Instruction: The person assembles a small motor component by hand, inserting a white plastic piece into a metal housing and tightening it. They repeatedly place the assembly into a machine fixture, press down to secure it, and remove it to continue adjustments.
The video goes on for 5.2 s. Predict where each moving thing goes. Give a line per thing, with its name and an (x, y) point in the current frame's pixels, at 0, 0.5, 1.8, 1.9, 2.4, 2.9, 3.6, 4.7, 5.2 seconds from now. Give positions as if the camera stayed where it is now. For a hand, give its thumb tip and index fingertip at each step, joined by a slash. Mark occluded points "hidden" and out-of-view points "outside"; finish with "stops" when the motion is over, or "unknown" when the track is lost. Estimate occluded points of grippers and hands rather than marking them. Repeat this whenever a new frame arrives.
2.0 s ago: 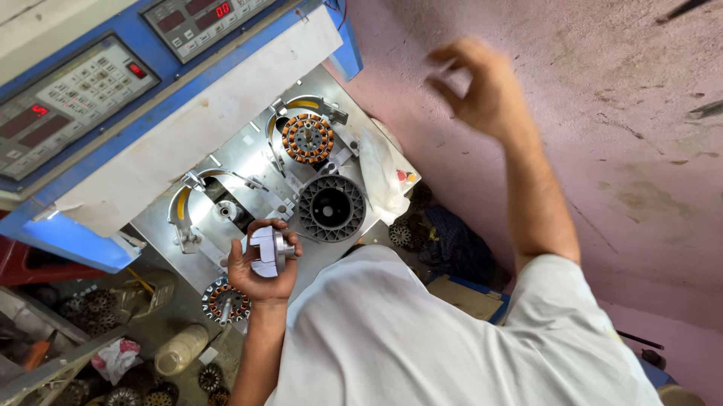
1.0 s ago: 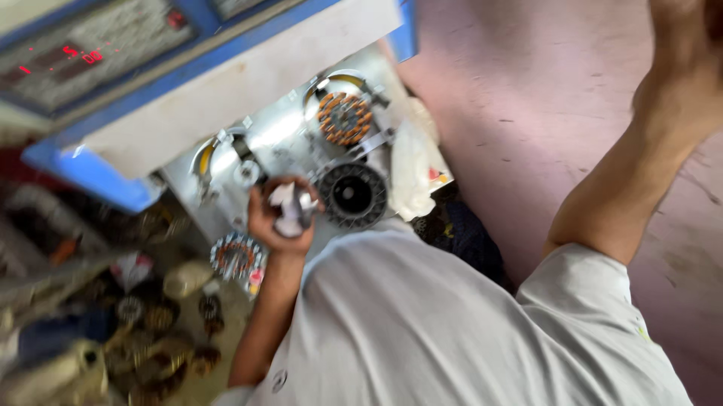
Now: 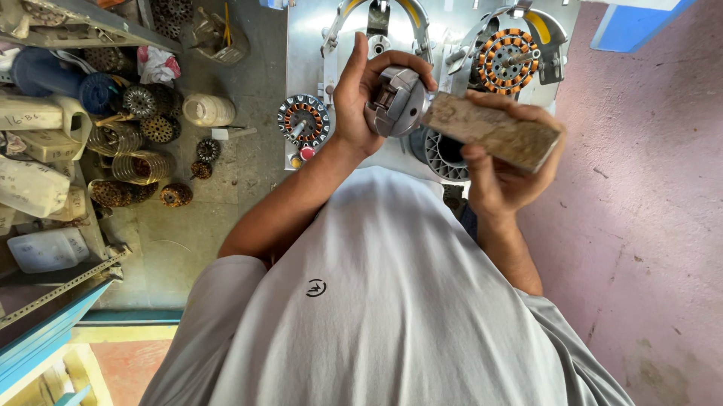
round metal fixture with hub and jaws: (398, 103) (385, 128) (393, 151) (395, 153) (394, 156) (394, 157) (396, 158) (403, 119) (428, 119)
flat rectangular metal plate: (491, 131) (467, 150) (440, 158) (441, 156) (441, 168) (447, 170) (444, 168) (666, 113) hidden
left hand: (354, 41)/(423, 73) (361, 61)/(431, 80) (413, 94)/(459, 90) (413, 97)/(462, 93) (411, 105)/(465, 99) (418, 106)/(462, 103) (419, 109)/(466, 103) (392, 75)/(425, 101) (407, 76)/(450, 102)
right hand: (463, 142)/(509, 108) (415, 139)/(437, 111) (396, 162)/(422, 127) (396, 161)/(422, 125) (398, 163)/(426, 134) (399, 169)/(431, 136) (397, 167)/(428, 136) (629, 130)/(687, 122) unknown

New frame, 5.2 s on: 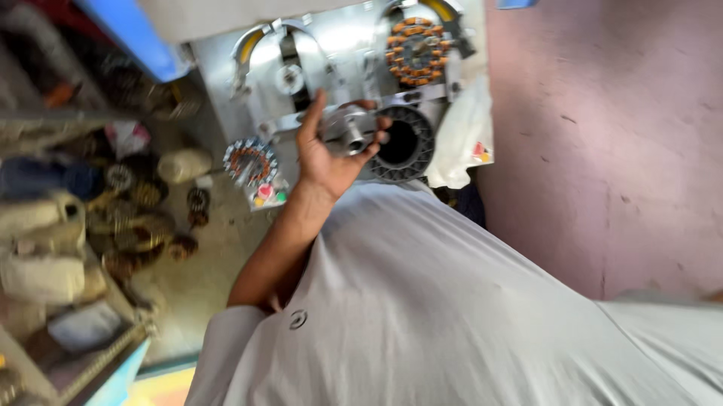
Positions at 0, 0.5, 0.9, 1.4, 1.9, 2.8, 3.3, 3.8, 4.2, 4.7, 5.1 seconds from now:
round metal fixture with hub and jaws: (349, 130) (270, 135) (181, 166) (132, 149) (127, 150) (176, 146) (160, 114) (71, 111) (66, 106) (134, 93) (147, 93)
L-shaped hex key: hidden (316, 141) (304, 142) (294, 142) (115, 170) (128, 157) (135, 151) (117, 147) (105, 145) (127, 131) (142, 132)
left hand: (313, 95)/(368, 107) (232, 128)/(274, 114) (129, 165)/(178, 126) (91, 147)/(136, 108) (91, 149)/(122, 107) (143, 128)/(180, 112) (135, 110)/(154, 85) (70, 119)/(39, 82) (57, 108)/(38, 67) (116, 91)/(121, 46) (126, 88)/(131, 49)

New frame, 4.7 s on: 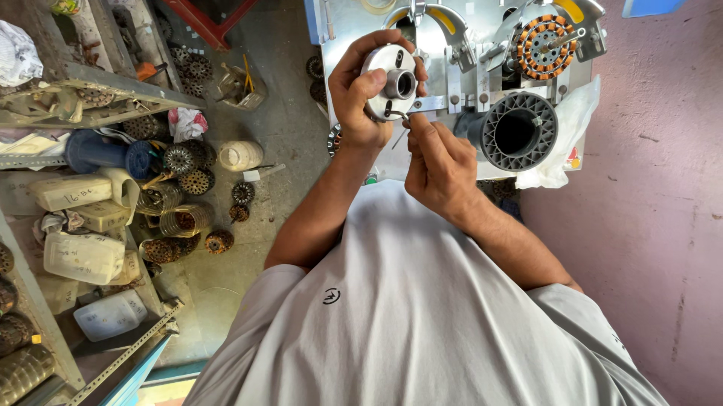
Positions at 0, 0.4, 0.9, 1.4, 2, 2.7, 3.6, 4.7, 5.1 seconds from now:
round metal fixture with hub and jaws: (390, 82) (395, 83) (391, 93) (394, 93) (406, 116) (407, 141) (428, 112) (461, 107) (454, 108)
L-shaped hex key: (402, 116) (411, 118) (410, 125) (414, 128) (440, 107) (436, 137) (452, 110) (464, 124) (469, 129)
left hand: (378, 78)/(395, 37) (379, 77)/(395, 40) (371, 79)/(381, 51) (382, 69)/(392, 46) (396, 79)/(429, 89) (401, 93)/(431, 115) (423, 89)/(405, 72) (453, 85)/(435, 75) (446, 85)/(426, 77)
right hand: (425, 142)/(410, 117) (431, 133)/(415, 115) (437, 130)/(416, 118) (451, 126)/(424, 110) (441, 125)/(444, 114) (457, 141)/(445, 135) (452, 118)/(450, 99) (480, 134)/(478, 121) (473, 132)/(471, 122)

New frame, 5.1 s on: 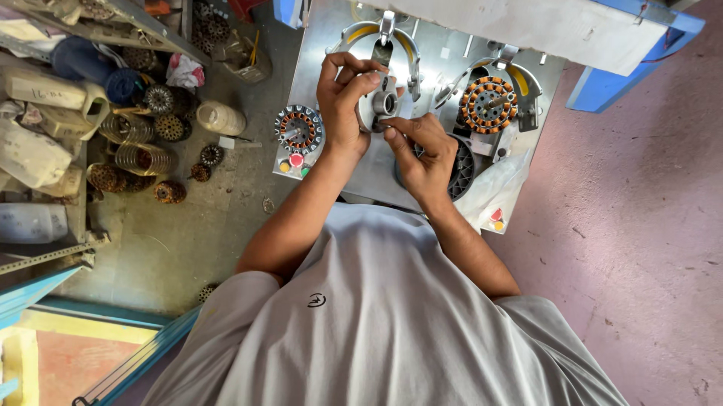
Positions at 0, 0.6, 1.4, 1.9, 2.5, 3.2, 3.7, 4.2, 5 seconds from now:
round metal fixture with hub and jaws: (377, 103) (367, 94) (336, 106) (350, 113) (396, 114) (399, 112) (413, 115) (425, 119) (442, 120)
left hand: (373, 77)/(359, 65) (373, 78)/(335, 70) (349, 98)/(327, 76) (370, 111)/(359, 92) (398, 122)/(385, 111) (395, 123)/(392, 99) (407, 122)/(394, 108) (416, 115)/(411, 101) (432, 134)/(442, 94)
right hand: (386, 130)/(387, 120) (396, 132)/(404, 115) (373, 150)/(373, 145) (384, 120)/(368, 127) (420, 117)/(422, 117) (418, 122)/(423, 120) (439, 119)/(440, 121) (447, 124)/(451, 125) (448, 139)/(459, 109)

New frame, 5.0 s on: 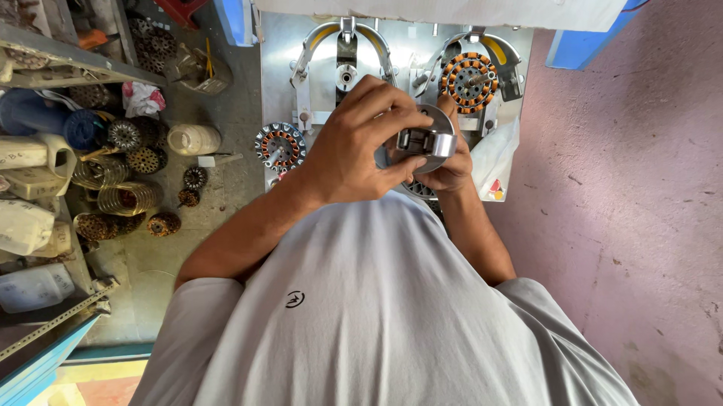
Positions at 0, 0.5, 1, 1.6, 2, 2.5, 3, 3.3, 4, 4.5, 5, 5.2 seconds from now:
round metal fixture with hub and jaws: (425, 139) (432, 149) (433, 146) (436, 147) (431, 143) (358, 138) (360, 168) (375, 173) (374, 173) (329, 158) (353, 153) (353, 150)
left hand: (417, 159)/(420, 122) (429, 169)/(424, 137) (434, 167)/(426, 138) (435, 171)/(428, 142) (427, 165)/(419, 138) (353, 152)/(334, 124) (359, 180)/(341, 158) (367, 184)/(352, 167) (385, 182)/(370, 164) (355, 167)/(326, 130) (342, 164)/(352, 141) (347, 163)/(353, 142)
right hand: (434, 153)/(438, 118) (457, 156)/(437, 123) (456, 147)/(436, 112) (445, 96)/(432, 108) (455, 144)/(444, 114) (387, 141)/(383, 115) (382, 162)/(377, 157) (396, 167)/(389, 160) (397, 164)/(392, 164) (361, 169)/(362, 147) (368, 149)/(369, 144) (362, 150)/(365, 148)

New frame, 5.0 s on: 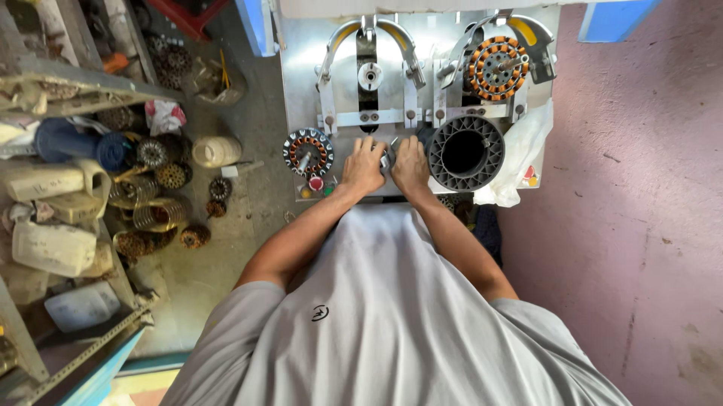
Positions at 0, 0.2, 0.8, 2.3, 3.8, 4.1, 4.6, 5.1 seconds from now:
round metal fixture with hub and jaws: (386, 159) (386, 157) (370, 157) stops
left hand: (378, 171)/(386, 148) (381, 170)/(386, 148) (326, 36)/(313, 21) (340, 5)/outside outside outside unknown
right hand: (400, 154)/(401, 149) (396, 156)/(399, 153) (376, 13)/(377, 15) (341, 24)/(350, 2) (348, 12)/outside stops

